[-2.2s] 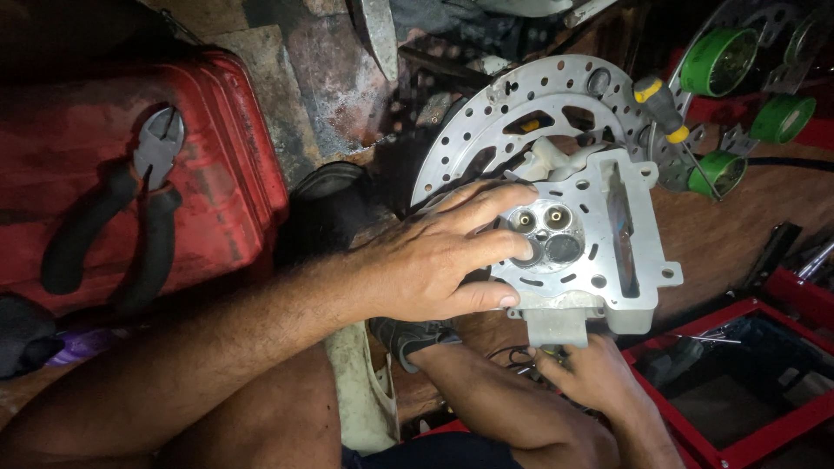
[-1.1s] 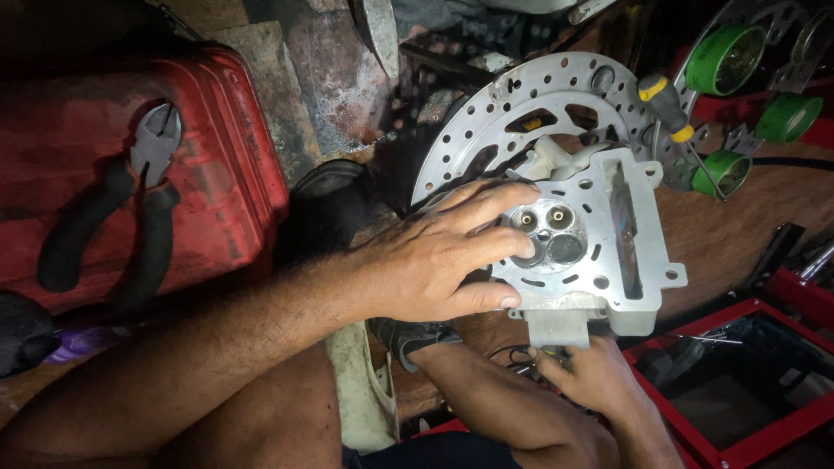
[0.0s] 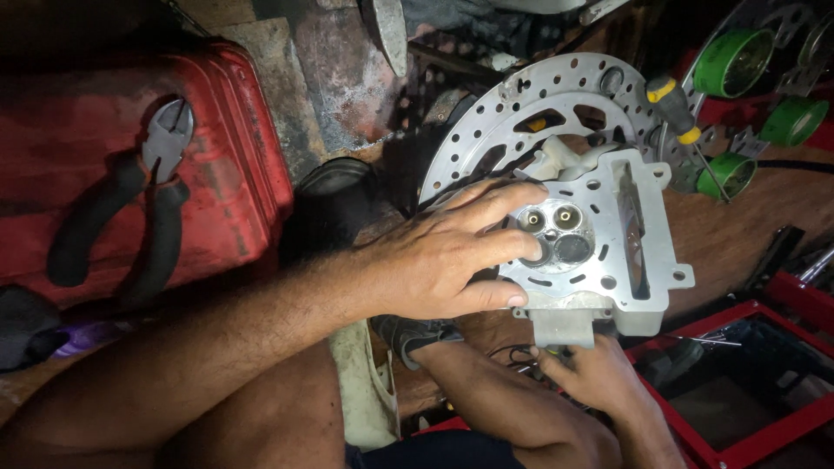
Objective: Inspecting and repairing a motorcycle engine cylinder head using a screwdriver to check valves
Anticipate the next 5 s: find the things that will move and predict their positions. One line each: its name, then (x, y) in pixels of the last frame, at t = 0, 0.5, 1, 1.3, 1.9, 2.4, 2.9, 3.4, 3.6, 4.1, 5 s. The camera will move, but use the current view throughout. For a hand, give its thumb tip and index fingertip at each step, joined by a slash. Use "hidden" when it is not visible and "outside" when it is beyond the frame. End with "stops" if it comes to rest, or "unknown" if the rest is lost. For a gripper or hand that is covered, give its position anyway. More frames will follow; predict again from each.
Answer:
left hand: (521, 297)/(528, 256) (522, 298)/(528, 258) (522, 297)/(529, 256) (521, 299)/(530, 256) (522, 298)/(531, 256) (522, 299)/(532, 254) (523, 299)/(532, 257) (522, 299)/(531, 256) (524, 298)/(531, 257) (545, 272)/(547, 265) (524, 298)/(538, 250)

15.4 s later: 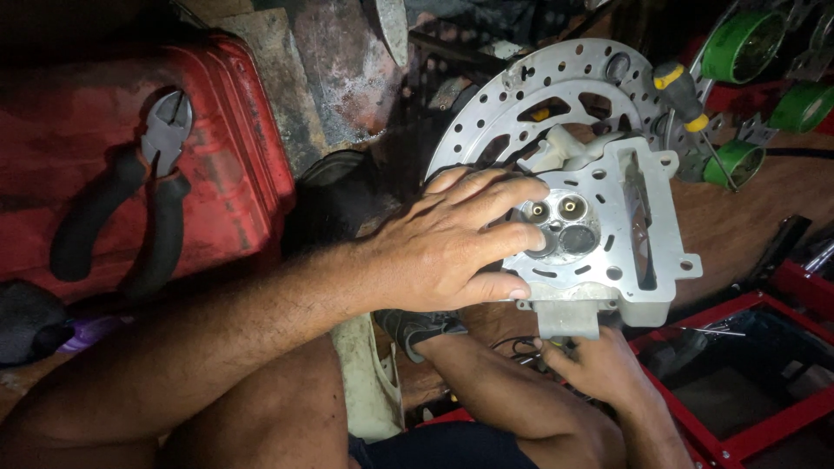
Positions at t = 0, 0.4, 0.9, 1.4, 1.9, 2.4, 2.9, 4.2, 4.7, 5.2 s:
flexible-shaft tool handpiece with yellow band: (562, 343) (561, 342) (560, 342) (560, 342) (559, 341) (560, 341) (561, 342) (563, 341) (550, 327) (529, 309)
left hand: (524, 294)/(532, 245) (523, 294)/(532, 244) (524, 294)/(532, 244) (523, 293)/(533, 244) (524, 294)/(531, 243) (524, 293)/(531, 244) (525, 294)/(534, 244) (529, 292)/(540, 243) (519, 298)/(547, 260) (524, 285)/(517, 267)
right hand: (541, 344)/(550, 333) (541, 345)/(553, 335) (541, 345)/(553, 335) (540, 344)/(550, 333) (540, 344)/(546, 328) (539, 343)/(548, 333) (541, 344)/(549, 329) (543, 343)/(551, 331) (539, 346)/(547, 327) (521, 337)/(528, 313)

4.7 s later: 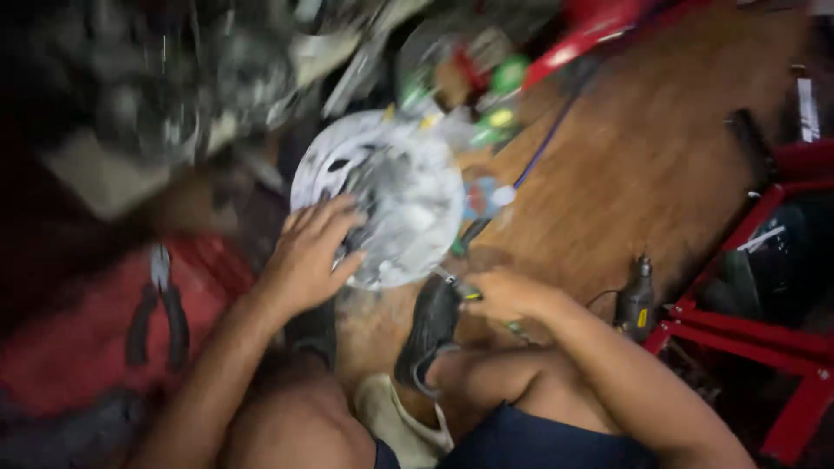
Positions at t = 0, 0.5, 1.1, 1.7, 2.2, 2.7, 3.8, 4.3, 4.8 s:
flexible-shaft tool handpiece with yellow band: (468, 292) (449, 289) (466, 271) (471, 276) (469, 275) (470, 272) (473, 273) (458, 281) (422, 261)
left hand: (366, 256)/(362, 222) (417, 266)/(413, 259) (440, 269)/(439, 262) (452, 262)/(455, 262) (444, 264)/(447, 259) (447, 267)/(456, 257) (456, 257)/(452, 258) (446, 269)/(444, 267) (415, 304)/(409, 285)
right hand: (463, 309)/(470, 295) (458, 314)/(462, 297) (515, 292)/(512, 265) outside outside outside outside (597, 354)/(606, 307) (421, 281)/(421, 255)

